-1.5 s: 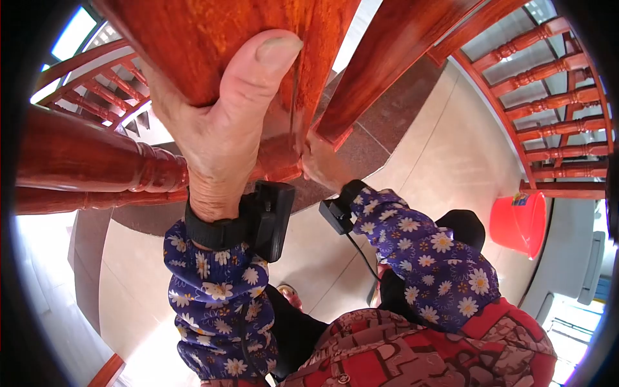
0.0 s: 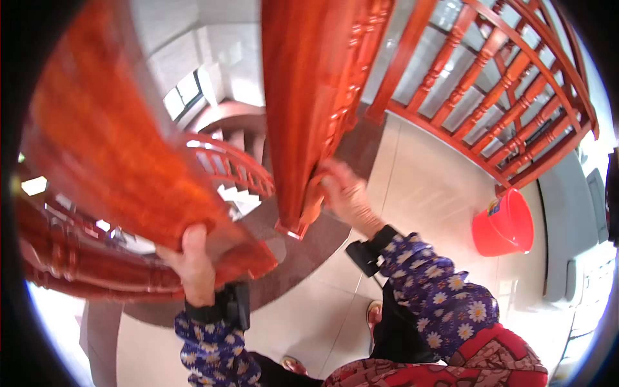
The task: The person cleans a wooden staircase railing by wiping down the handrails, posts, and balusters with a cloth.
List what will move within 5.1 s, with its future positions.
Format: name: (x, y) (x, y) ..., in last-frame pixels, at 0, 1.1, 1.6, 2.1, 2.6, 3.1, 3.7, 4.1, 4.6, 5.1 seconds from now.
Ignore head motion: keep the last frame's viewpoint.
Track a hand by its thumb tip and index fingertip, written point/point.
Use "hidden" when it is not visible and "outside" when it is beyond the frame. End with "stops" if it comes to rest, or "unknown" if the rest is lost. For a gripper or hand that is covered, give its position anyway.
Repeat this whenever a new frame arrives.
orange cloth: (313, 198) (305, 173) (302, 171) (300, 172) (302, 177) (301, 178) (300, 174) (303, 193) (309, 190) outside
left hand: (192, 219)/(155, 201) (123, 274)/(112, 238) (124, 273)/(107, 236) (126, 273)/(104, 236) (128, 271)/(105, 231) (124, 273)/(111, 230) (122, 275)/(111, 237) (127, 281)/(114, 242) (139, 262)/(120, 248) (150, 254)/(128, 237)
right hand: (325, 175)/(322, 163) (316, 169)/(306, 158) (312, 172)/(305, 157) (312, 174)/(308, 158) (303, 185)/(298, 159) (306, 190)/(295, 169) (314, 184)/(303, 162) (307, 198)/(294, 184) (313, 187)/(296, 172) unknown

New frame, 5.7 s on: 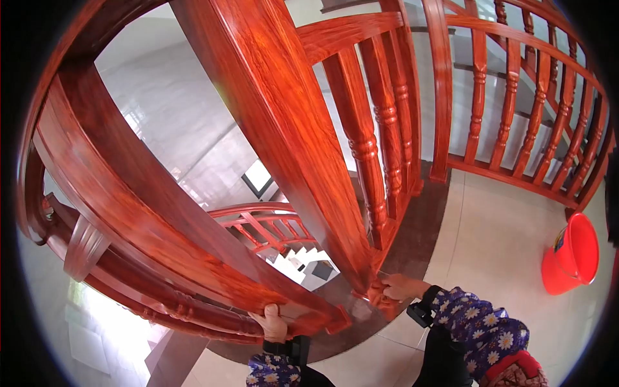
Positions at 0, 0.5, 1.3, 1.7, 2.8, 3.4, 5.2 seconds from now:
orange cloth: (382, 293) (388, 285) (381, 285) (380, 285) (389, 326) (386, 352) hidden
left hand: (267, 300)/(244, 291) (216, 285)/(197, 266) (219, 273)/(195, 261) (220, 265)/(200, 257) (221, 263)/(219, 249) (224, 259)/(217, 248) unknown
right hand: (384, 287)/(382, 286) (392, 283)/(388, 285) (387, 286)/(386, 283) (387, 286)/(387, 284) (400, 344)/(395, 334) (392, 374)/(389, 366) unknown

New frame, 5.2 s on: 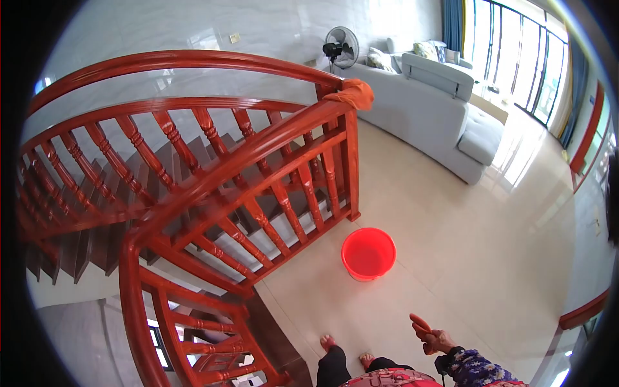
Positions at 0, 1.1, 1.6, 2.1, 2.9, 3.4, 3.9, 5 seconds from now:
orange cloth: hidden (236, 182) (224, 137) (190, 94) (169, 108) (127, 114) (120, 113) (121, 111)

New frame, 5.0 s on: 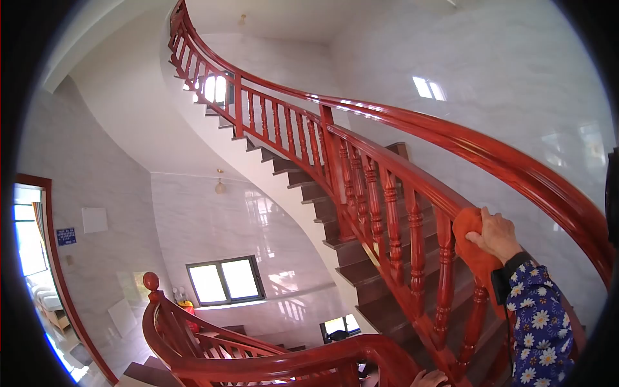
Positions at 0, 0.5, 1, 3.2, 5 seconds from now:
orange cloth: (474, 244) (473, 247) (496, 245) (508, 286) (517, 305)
left hand: (449, 385)/(445, 382) (334, 353)/(329, 342) (259, 355)/(253, 346) (259, 356)/(253, 352) (259, 357)/(254, 353)
right hand: (470, 235)/(484, 210) (466, 228)/(482, 205) (483, 213)/(488, 199) (490, 239)/(501, 220) (511, 260)/(530, 237)

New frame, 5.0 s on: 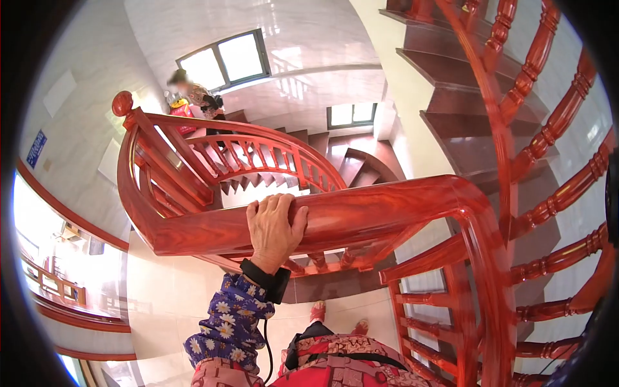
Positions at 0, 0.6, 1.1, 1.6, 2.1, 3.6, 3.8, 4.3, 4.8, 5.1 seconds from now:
orange cloth: (594, 285) (562, 357) hidden hidden (479, 189) (413, 182) (398, 180) (192, 220) (232, 209) (291, 197)
left hand: (303, 207)/(292, 198) (304, 205)/(294, 196) (300, 205)/(292, 196) (302, 204)/(293, 195) (305, 210)/(291, 197) (196, 219)/(192, 211) (196, 219)/(191, 210) (160, 221)/(156, 201) (141, 207)/(139, 199) (140, 208)/(139, 199)

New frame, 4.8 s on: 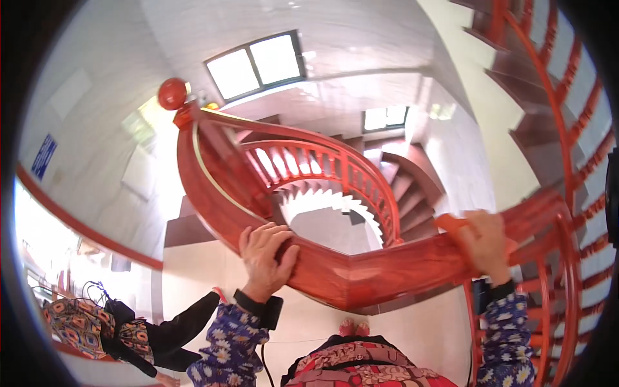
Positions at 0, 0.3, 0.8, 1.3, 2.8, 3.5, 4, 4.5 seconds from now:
orange cloth: (460, 232) (484, 215) (356, 255) (248, 225) (194, 168) (177, 155) (180, 134) (179, 133)
left hand: (295, 245)/(291, 232) (292, 245)/(289, 231) (281, 268)/(274, 241) (187, 267)/(186, 264) (153, 94)/(152, 85) (160, 90)/(161, 82) stops
right hand: (465, 229)/(468, 213) (496, 207)/(497, 202) (360, 263)/(372, 237) (244, 238)/(255, 213) (189, 171)/(199, 167) (171, 172)/(181, 142) (173, 145)/(186, 124) (176, 147)/(181, 125)

